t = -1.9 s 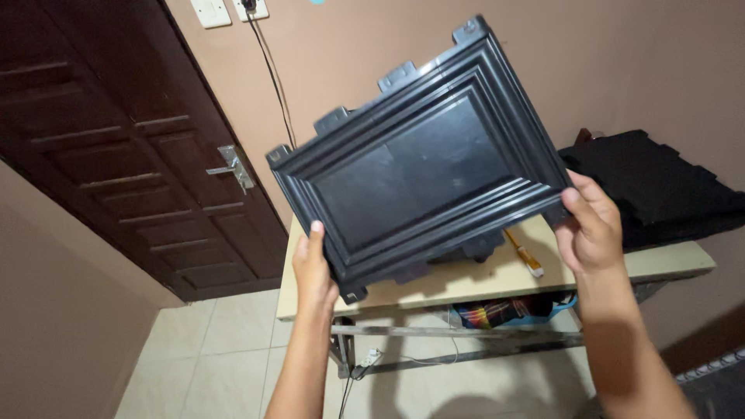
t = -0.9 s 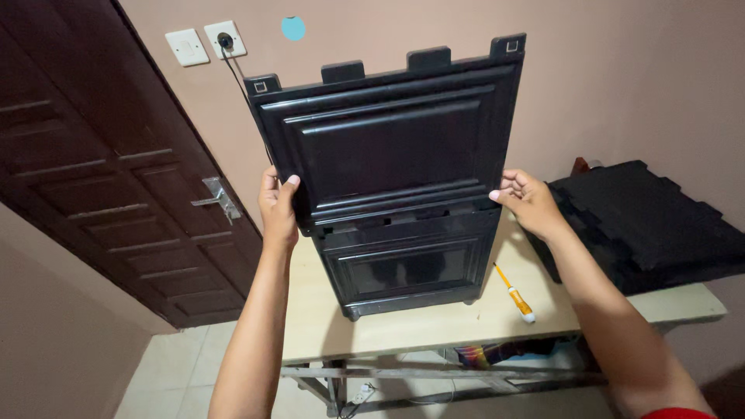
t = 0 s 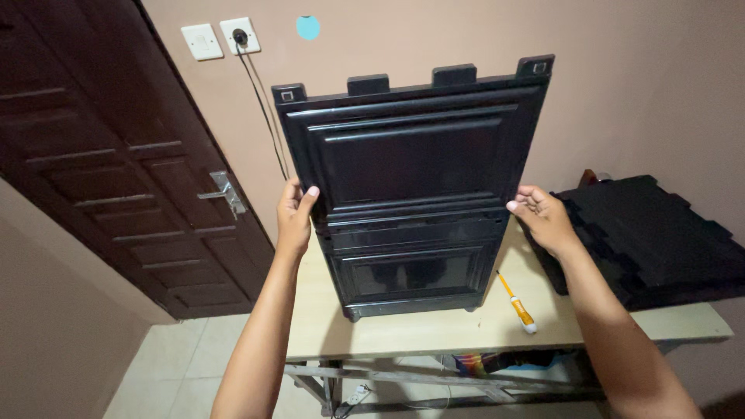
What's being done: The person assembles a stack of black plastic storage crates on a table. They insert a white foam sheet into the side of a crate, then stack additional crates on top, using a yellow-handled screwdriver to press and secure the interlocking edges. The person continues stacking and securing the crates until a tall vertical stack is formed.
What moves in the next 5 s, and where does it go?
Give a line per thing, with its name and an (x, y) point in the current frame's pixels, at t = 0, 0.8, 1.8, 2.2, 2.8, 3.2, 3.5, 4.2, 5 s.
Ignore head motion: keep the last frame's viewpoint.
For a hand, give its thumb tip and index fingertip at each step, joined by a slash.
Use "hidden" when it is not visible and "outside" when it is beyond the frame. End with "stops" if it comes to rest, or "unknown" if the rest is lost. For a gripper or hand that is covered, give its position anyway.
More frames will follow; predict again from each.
black plastic tabbed panel: (412, 164) (417, 161) (414, 173) (407, 176) (407, 176) (406, 175) (411, 176) (423, 173) (418, 178)
left hand: (315, 191)/(314, 180) (321, 230)/(325, 220) (314, 233)/(315, 226) (314, 234)/(316, 226) (313, 233)/(315, 221) (314, 232)/(316, 221) stops
right hand: (511, 205)/(512, 192) (512, 209)/(509, 200) (512, 217)/(509, 213) (510, 218)/(508, 212) (510, 216)/(506, 209) (508, 217)/(507, 210) (509, 219)/(509, 209) stops

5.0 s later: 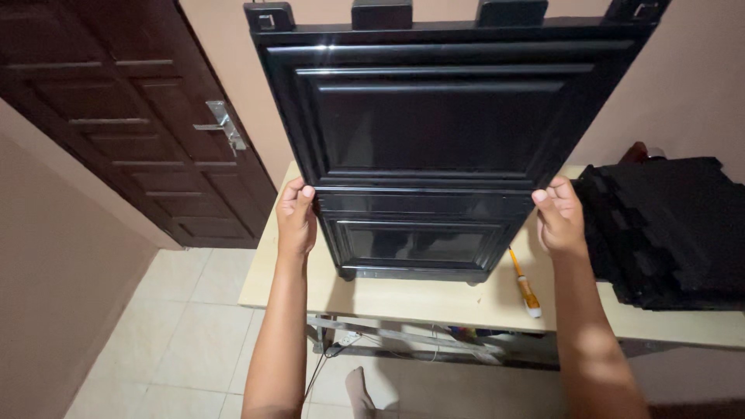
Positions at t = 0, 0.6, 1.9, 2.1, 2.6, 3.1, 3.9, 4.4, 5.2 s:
black plastic tabbed panel: (433, 132) (429, 133) (462, 128) (465, 135) (459, 134) (454, 130) (453, 133) (448, 129) (452, 135)
yellow-handled screwdriver: (525, 286) (525, 286) (477, 355) (420, 337) (339, 285) (320, 276) (321, 276) (311, 275) (305, 275)
left hand: (308, 189)/(309, 177) (309, 191)/(310, 180) (323, 194)/(327, 181) (327, 200)/(331, 184) (324, 203)/(319, 189) stops
right hand: (537, 194)/(539, 180) (536, 196)/(537, 183) (476, 351)/(473, 344) (428, 352)/(422, 338) (355, 293)/(359, 277) (346, 283)/(346, 267) (347, 281)/(351, 266) (345, 282)/(341, 269) (342, 278)/(339, 270)

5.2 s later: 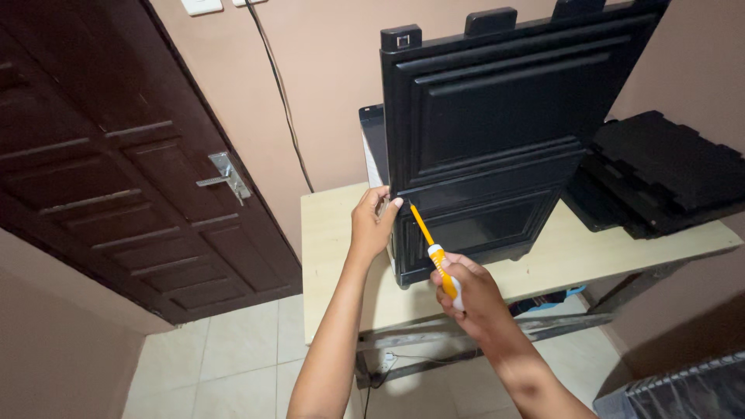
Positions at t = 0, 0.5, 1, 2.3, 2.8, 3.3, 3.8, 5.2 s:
black plastic tabbed panel: (508, 116) (507, 116) (490, 121) (527, 103) (532, 102) (528, 103) (524, 100) (476, 133)
yellow-handled screwdriver: (438, 256) (441, 256) (515, 251) (581, 230) (577, 228) (566, 243) (543, 243) (591, 215)
left hand: (398, 201)/(390, 191) (397, 201)/(392, 190) (392, 203)/(383, 193) (608, 47)/outside (613, 40)/outside (615, 40)/outside (605, 35)/(612, 2) (393, 213)/(368, 184)
right hand: (446, 261)/(434, 258) (446, 262)/(437, 257) (528, 258)/(522, 258) (599, 231)/(579, 228) (591, 231)/(575, 228) (572, 248)/(562, 242) (545, 249)/(548, 238) (552, 181)/(558, 153)

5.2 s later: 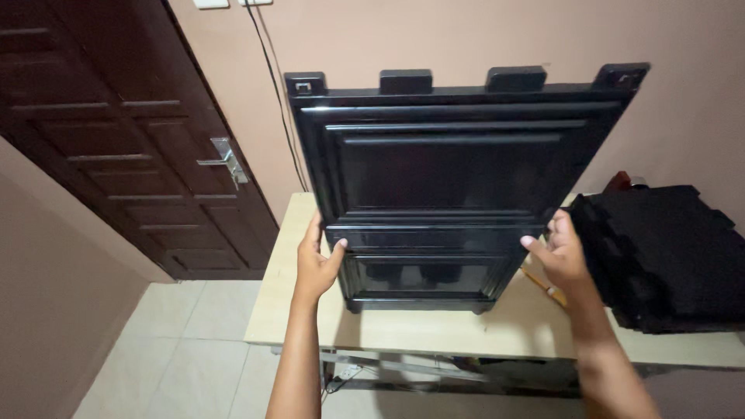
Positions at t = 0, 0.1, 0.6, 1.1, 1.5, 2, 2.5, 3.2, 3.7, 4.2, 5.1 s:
black plastic tabbed panel: (448, 175) (454, 176) (450, 169) (439, 168) (434, 163) (370, 164) (367, 161) (338, 150) (323, 130) (321, 119) (308, 122)
black plastic storage crate: (421, 271) (423, 272) (411, 273) (417, 271) (429, 269) (412, 273) (432, 258) (442, 226) (419, 234) (411, 236) (420, 226)
left hand: (342, 240)/(323, 205) (339, 241)/(328, 210) (337, 237)/(334, 219) (334, 233)/(327, 212) (332, 227)/(321, 203) (310, 195)/(298, 181) (434, 259)/(392, 236) (429, 267)/(367, 234) (358, 250)/(347, 218) (344, 243)/(294, 225) (460, 234)/(386, 263)
right hand: (526, 241)/(538, 212) (529, 242)/(540, 219) (532, 240)/(542, 218) (529, 233)/(534, 211) (529, 235)/(532, 214) (477, 271)/(493, 242) (518, 159)/(542, 139) (514, 170)/(522, 162) (500, 219)/(518, 216) (497, 220)/(503, 225) (471, 131)/(478, 120)

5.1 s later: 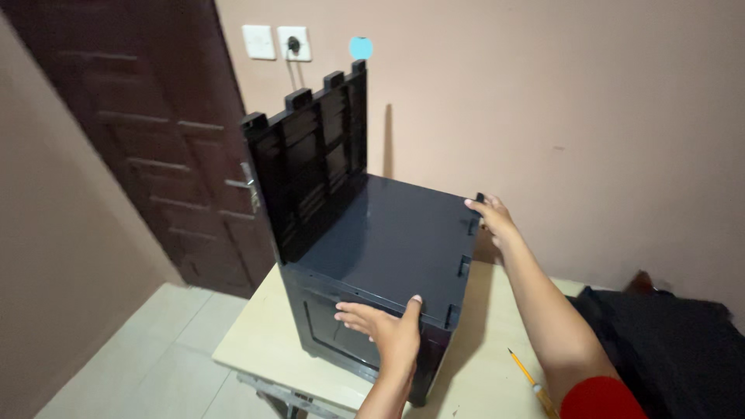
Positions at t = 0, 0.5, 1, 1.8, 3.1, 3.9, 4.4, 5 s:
black plastic tabbed panel: (314, 161) (331, 151) (375, 137) (419, 142) (412, 144) stops
black plastic storage crate: (378, 279) (387, 286) (349, 302) (356, 294) (389, 288) (390, 286) (391, 283) (375, 288)
black plastic tabbed panel: (669, 343) (669, 343) (669, 343) (669, 343) (690, 401) (696, 411) (717, 405) (704, 330)
left hand: (417, 298)/(339, 307) (383, 300)/(318, 291) (314, 270)/(316, 238) (317, 242)/(332, 228) (273, 266)/(283, 262) (274, 263)/(285, 261) (277, 261)/(289, 259) (287, 249)/(306, 247)
right hand: (469, 204)/(482, 195) (485, 221)/(490, 216) (489, 282)/(497, 283) (486, 336)/(510, 318) outside outside outside outside

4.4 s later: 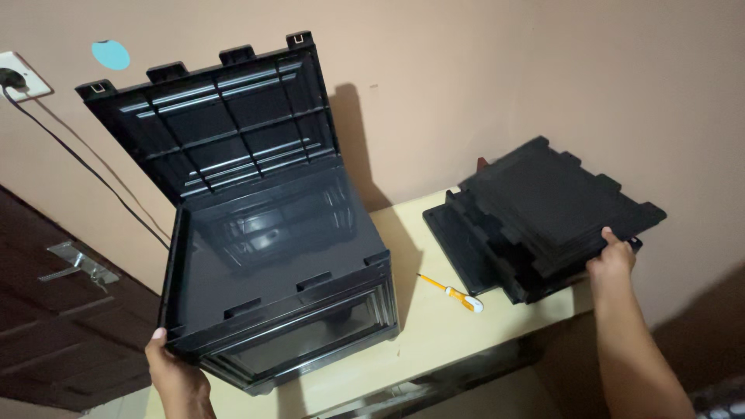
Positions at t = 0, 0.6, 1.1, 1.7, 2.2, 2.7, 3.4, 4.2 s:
black plastic storage crate: (279, 279) (254, 301) outside stops
black plastic tabbed panel: (556, 204) (525, 161) (451, 223) (353, 345) (314, 403) outside outside outside
left hand: (156, 333)/(172, 320) (157, 314)/(180, 297) (165, 340)/(141, 330) (204, 396)/(203, 354) outside/(205, 410) outside outside outside
right hand: (603, 227)/(610, 217) (617, 223)/(599, 205) (568, 284)/(556, 264) (526, 290)/(515, 284) (487, 282)/(469, 256) (428, 312)/(404, 282) (422, 368)/(413, 314) (423, 279)/(413, 278)

